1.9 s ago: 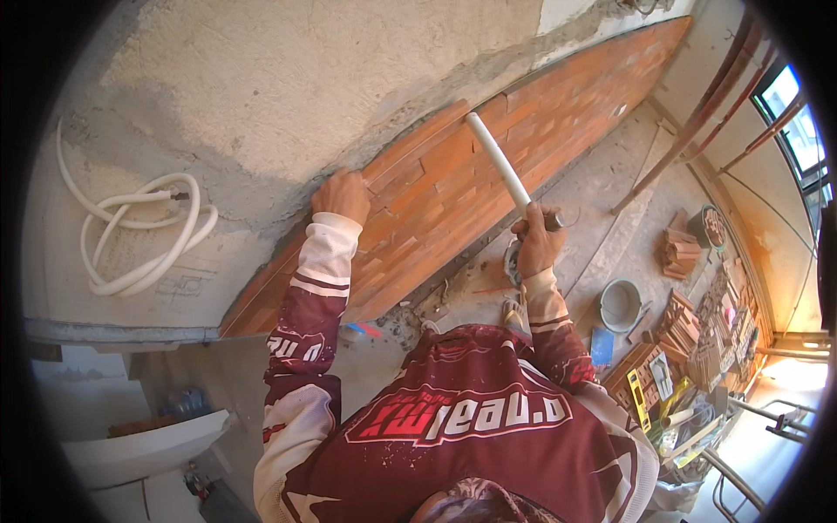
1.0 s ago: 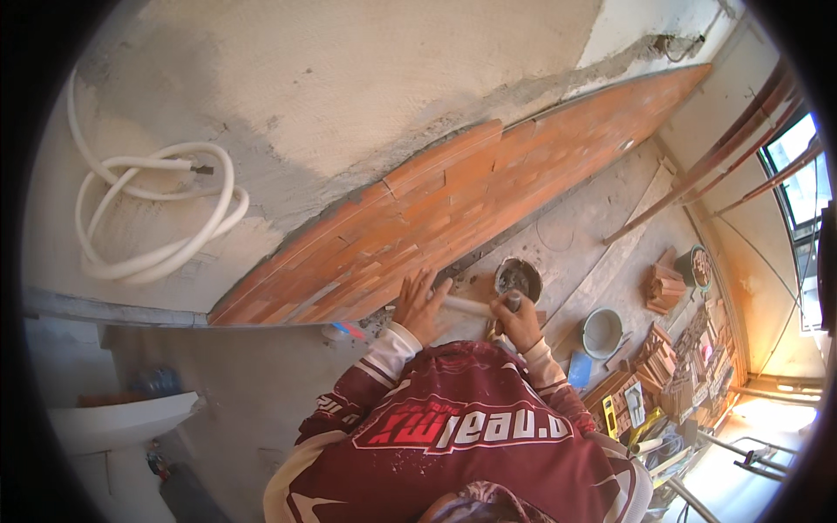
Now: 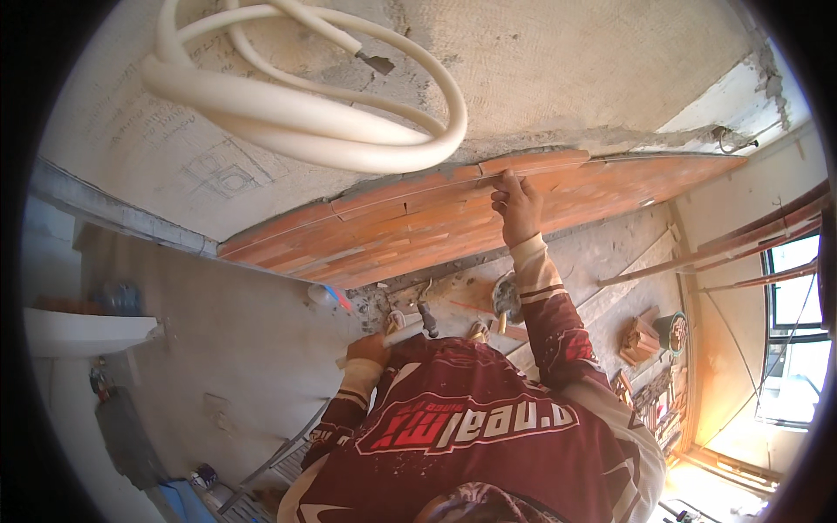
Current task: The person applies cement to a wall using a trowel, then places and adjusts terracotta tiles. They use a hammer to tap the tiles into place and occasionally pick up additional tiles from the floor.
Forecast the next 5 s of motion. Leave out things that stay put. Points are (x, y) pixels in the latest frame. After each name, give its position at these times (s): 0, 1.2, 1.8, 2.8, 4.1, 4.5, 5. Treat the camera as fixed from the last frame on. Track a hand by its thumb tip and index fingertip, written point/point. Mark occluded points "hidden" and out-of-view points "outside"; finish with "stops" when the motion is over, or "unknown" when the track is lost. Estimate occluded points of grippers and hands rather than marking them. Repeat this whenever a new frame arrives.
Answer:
ball-peen hammer with white handle: (400, 335) (432, 313) (469, 355) (389, 367) (257, 306) (248, 283) (247, 281)
thin guide string: (438, 187) hidden hidden (354, 202) (280, 239) (300, 252) (306, 227)
left hand: (389, 345)/(383, 345) (414, 320)/(408, 306) (406, 378)/(418, 369) (343, 373)/(341, 350) (213, 243)/(219, 243) (225, 282)/(229, 274) (238, 241)/(247, 239)
right hand: (510, 172)/(501, 179) (458, 298)/(453, 303) (493, 367)/(492, 371) (404, 359)/(407, 359) (243, 299)/(251, 308) (238, 261)/(245, 259) (235, 259)/(245, 256)

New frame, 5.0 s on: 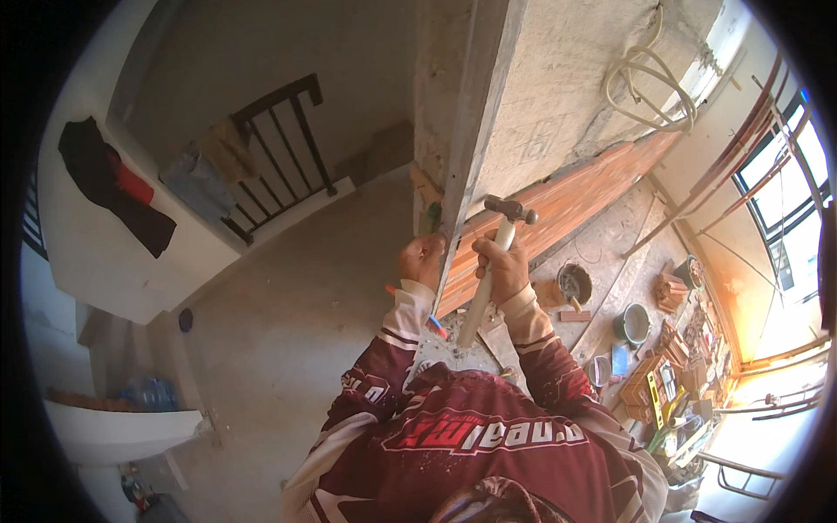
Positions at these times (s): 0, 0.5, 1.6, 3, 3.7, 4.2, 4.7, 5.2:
ball-peen hammer with white handle: (494, 259) (491, 264) (491, 259) (479, 260) (469, 279) (489, 283) (538, 318) (541, 323)
thin guide string: (460, 237) (461, 236) (439, 255) (425, 243) (433, 251) (440, 251) (472, 221) (467, 227)
left hand: (438, 241)/(439, 241) (441, 238)/(442, 242) (427, 237)/(428, 239) (424, 238)/(426, 239) (449, 255)/(446, 240) (449, 244)/(447, 235) (415, 224)/(416, 222) (419, 220)/(419, 213)
right hand: (479, 240)/(483, 239) (478, 242)/(479, 247) (478, 243)/(478, 244) (473, 235)/(465, 228) (458, 256)/(453, 252) (479, 262)/(475, 261) (540, 291)/(539, 291) (546, 294)/(545, 295)

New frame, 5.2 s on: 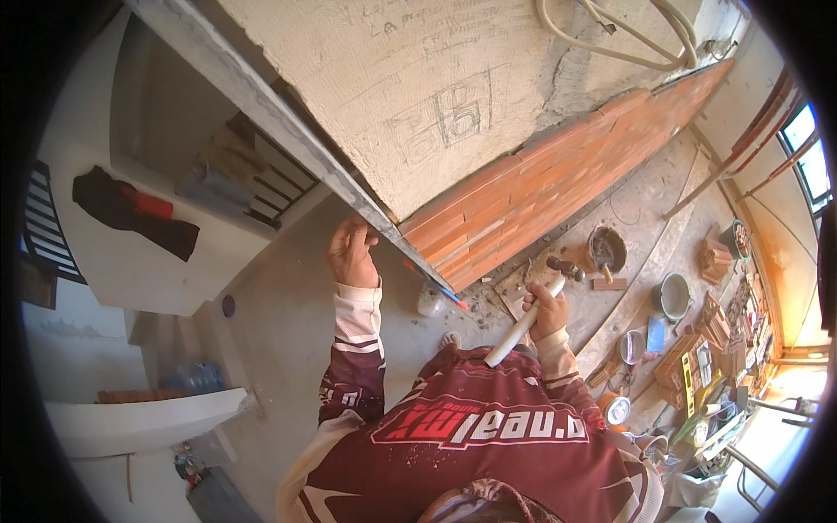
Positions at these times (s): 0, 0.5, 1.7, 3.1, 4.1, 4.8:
ball-peen hammer with white handle: (530, 315) (535, 291) (481, 314) (512, 278) (512, 279) (499, 279)
left hand: (364, 220)/(367, 211) (370, 225)/(373, 218) (399, 255)/(399, 244) (374, 231)/(372, 220) (418, 246)/(395, 228) (423, 240)/(405, 235)
right hand: (537, 282)/(537, 282) (548, 251)/(545, 255) (537, 304)/(537, 279) (550, 255)/(548, 241) (563, 296)/(564, 281) (550, 321)/(559, 304)

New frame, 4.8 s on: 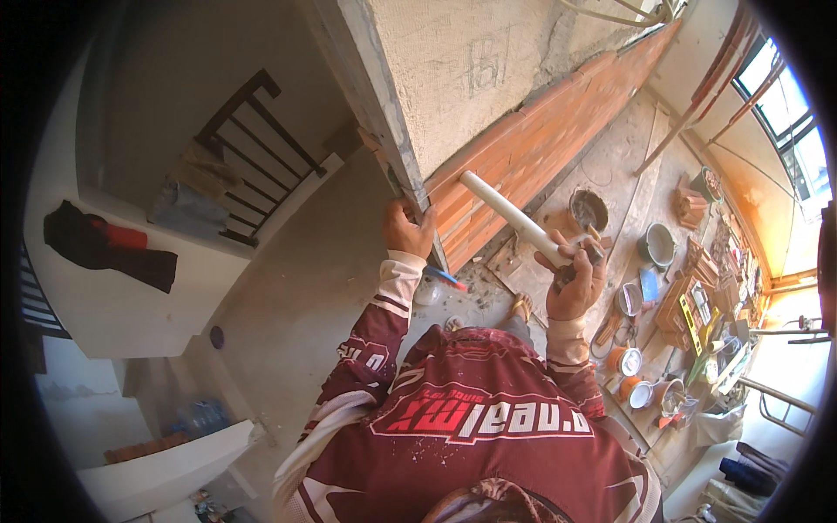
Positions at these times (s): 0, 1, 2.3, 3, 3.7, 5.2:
ball-peen hammer with white handle: (526, 226) (540, 235) (520, 231) (550, 222) (568, 200) (576, 206)
left hand: (435, 209)/(415, 207) (434, 210)/(413, 209) (434, 211)/(414, 208) (427, 206)/(409, 200) (429, 206)/(408, 200) (433, 191)/(405, 184)
right hand: (584, 255)/(587, 239) (581, 258)/(584, 253) (570, 260)/(575, 258) (567, 252)/(570, 249) (584, 229)/(585, 229) (582, 231)/(585, 230)

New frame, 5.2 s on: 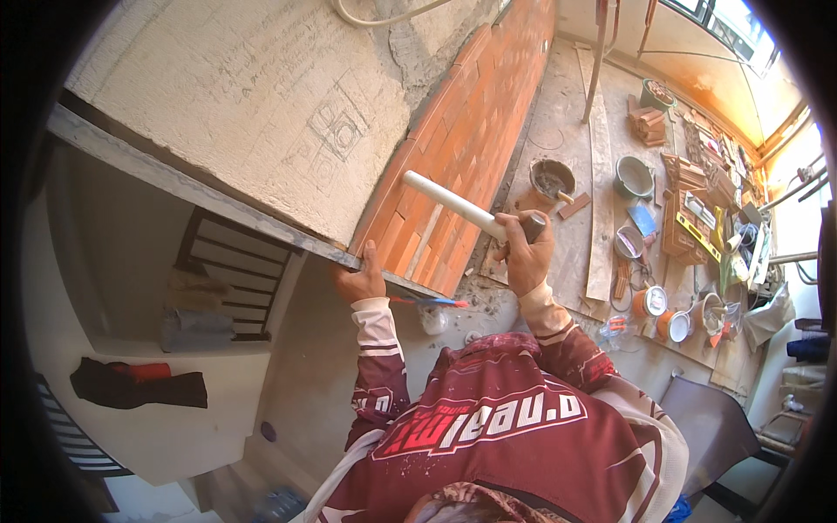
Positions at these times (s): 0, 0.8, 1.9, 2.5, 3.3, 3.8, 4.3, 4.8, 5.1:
ball-peen hammer with white handle: (468, 211) (464, 210) (584, 280) (588, 249) (598, 248) stops
trowel with wooden handle: (558, 194) (558, 194) (558, 194) (558, 194) (558, 194) (576, 183) (565, 193) (579, 216) (564, 197)
left hand: (371, 244)/(348, 246) (371, 238)/(353, 248) (436, 311)/(413, 300) (516, 285)/(508, 282) (541, 296)/(534, 301) (552, 288)/(546, 294) stops
right hand: (510, 219)/(515, 216) (510, 217)/(516, 212) (604, 285)/(603, 287) (594, 250)/(597, 258) (580, 222)/(582, 228) (583, 196)/(586, 196) (570, 203)/(573, 202) (589, 231)/(588, 227) (569, 207)/(566, 216)

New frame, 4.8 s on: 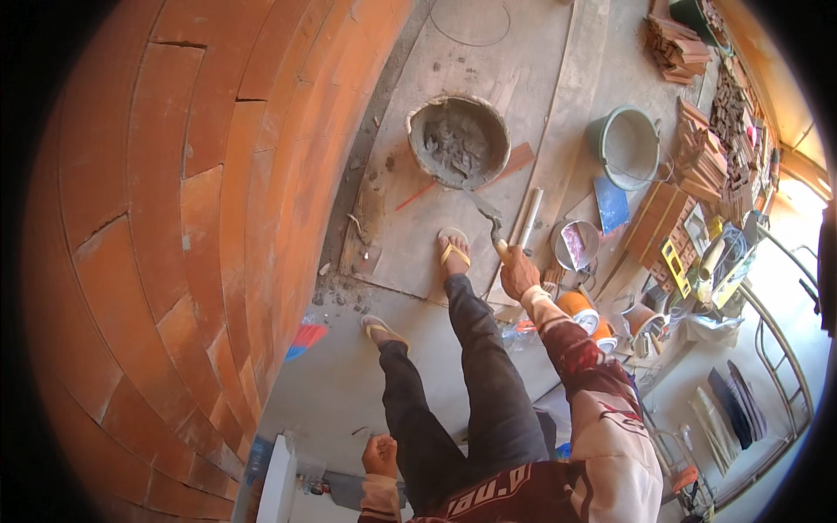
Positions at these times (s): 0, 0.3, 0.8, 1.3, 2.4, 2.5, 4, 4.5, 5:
trowel with wooden handle: (496, 235) (476, 184) (504, 236) (516, 180) (510, 200) (514, 197) outside outside outside
left hand: (394, 440)/(389, 438) (401, 440)/(397, 437) (397, 433)/(392, 429) (400, 442)/(394, 439) (378, 445)/(370, 441) (378, 446)/(371, 443) (333, 438)/(332, 435) (227, 522)/(224, 509) outside/(191, 496)
right hand: (507, 263)/(509, 248) (482, 205)/(475, 214) (507, 244)/(511, 253) (536, 187)/(534, 191) (526, 230)/(534, 221) (522, 223)/(524, 212) outside unknown

